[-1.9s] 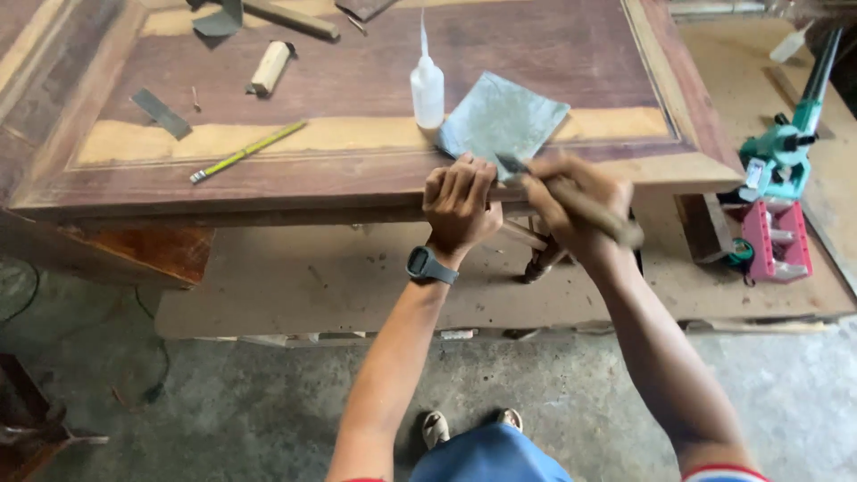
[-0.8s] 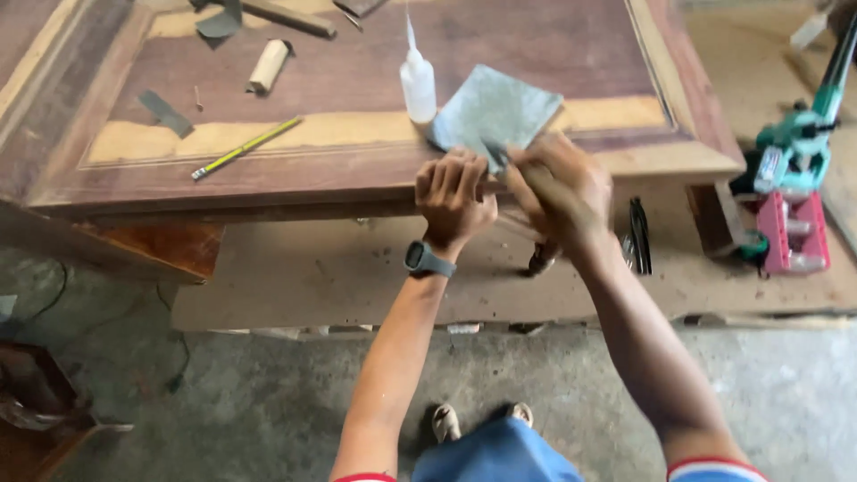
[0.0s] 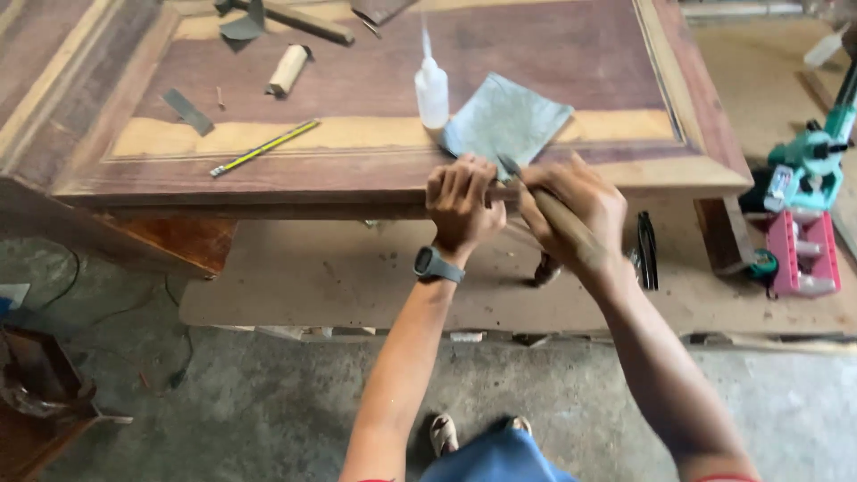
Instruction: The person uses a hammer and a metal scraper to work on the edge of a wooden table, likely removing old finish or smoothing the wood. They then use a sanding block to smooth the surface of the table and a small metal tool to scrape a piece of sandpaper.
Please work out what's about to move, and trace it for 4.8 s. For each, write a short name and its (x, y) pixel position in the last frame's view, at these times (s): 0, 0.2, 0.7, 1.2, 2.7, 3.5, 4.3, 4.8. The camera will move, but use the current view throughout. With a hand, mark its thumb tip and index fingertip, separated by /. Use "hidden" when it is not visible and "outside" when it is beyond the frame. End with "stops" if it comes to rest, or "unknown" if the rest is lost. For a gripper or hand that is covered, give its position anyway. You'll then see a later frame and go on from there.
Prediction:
wooden-handled metal chisel: (546, 204) (534, 193) (541, 193) (551, 217) (639, 193) (517, 257) (194, 333) (125, 300)
left hand: (485, 181)/(494, 173) (486, 180)/(493, 175) (486, 181)/(493, 174) (484, 183)/(491, 176) (480, 189)/(492, 172) (500, 231)/(492, 221) (117, 267)/(118, 265) (77, 226)/(77, 226)
right hand: (521, 187)/(526, 191) (516, 179)/(516, 183) (514, 179)/(511, 176) (520, 182)/(521, 189) (586, 184)/(587, 174) (519, 249)/(509, 240) (212, 351)/(195, 320) (138, 320)/(136, 299)

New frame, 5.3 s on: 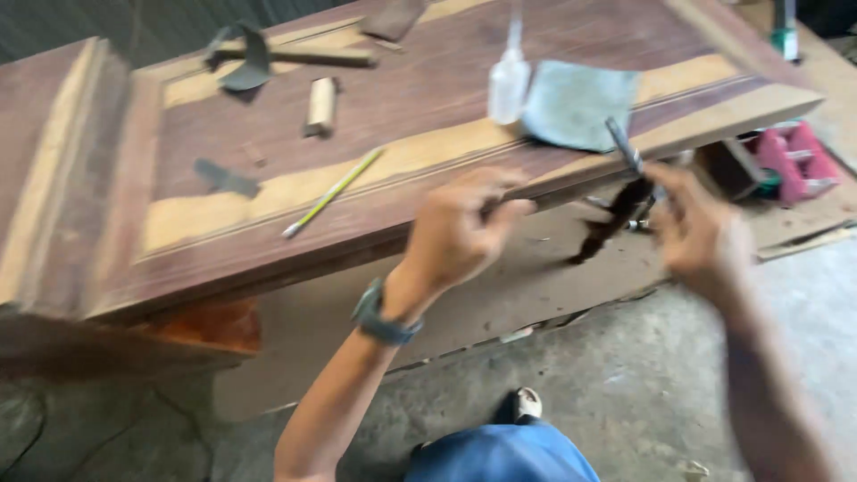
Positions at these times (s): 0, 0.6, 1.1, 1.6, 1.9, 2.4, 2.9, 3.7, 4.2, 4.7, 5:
wooden-handled metal chisel: (652, 185) (679, 158) (658, 153) (663, 151) (666, 127) (662, 134) (658, 130) (660, 151) (756, 99) outside outside
left hand: (521, 203)/(523, 171) (582, 189)/(582, 125) (577, 187)/(580, 129) (578, 186)/(581, 129) (578, 187)/(580, 128) (577, 188)/(581, 131) (578, 187)/(583, 130) (580, 174)/(583, 120) (599, 181)/(593, 125) (631, 125)/(611, 95) (629, 124)/(612, 101)
right hand: (642, 208)/(632, 169) (706, 174)/(637, 133) (665, 171)/(621, 146) (670, 164)/(622, 140) (670, 163)/(630, 136) (662, 157)/(625, 126) (649, 147)/(620, 119) (656, 153)/(638, 117) (750, 96)/(729, 38) outside/(732, 12) outside/(674, 16)

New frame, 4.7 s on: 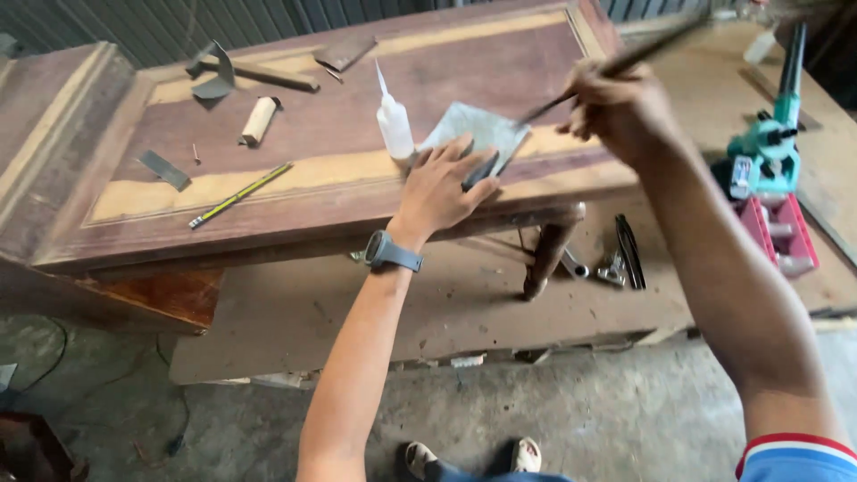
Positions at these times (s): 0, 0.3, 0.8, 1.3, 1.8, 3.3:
wooden-handled metal chisel: (609, 71) (594, 50) (561, 68) (561, 65) (566, 66) (568, 69)
right hand: (577, 73)/(570, 91) (549, 56)/(542, 85) (526, 107)/(522, 108) (525, 113)/(531, 113) (530, 112)/(536, 109) (531, 109)/(538, 107)

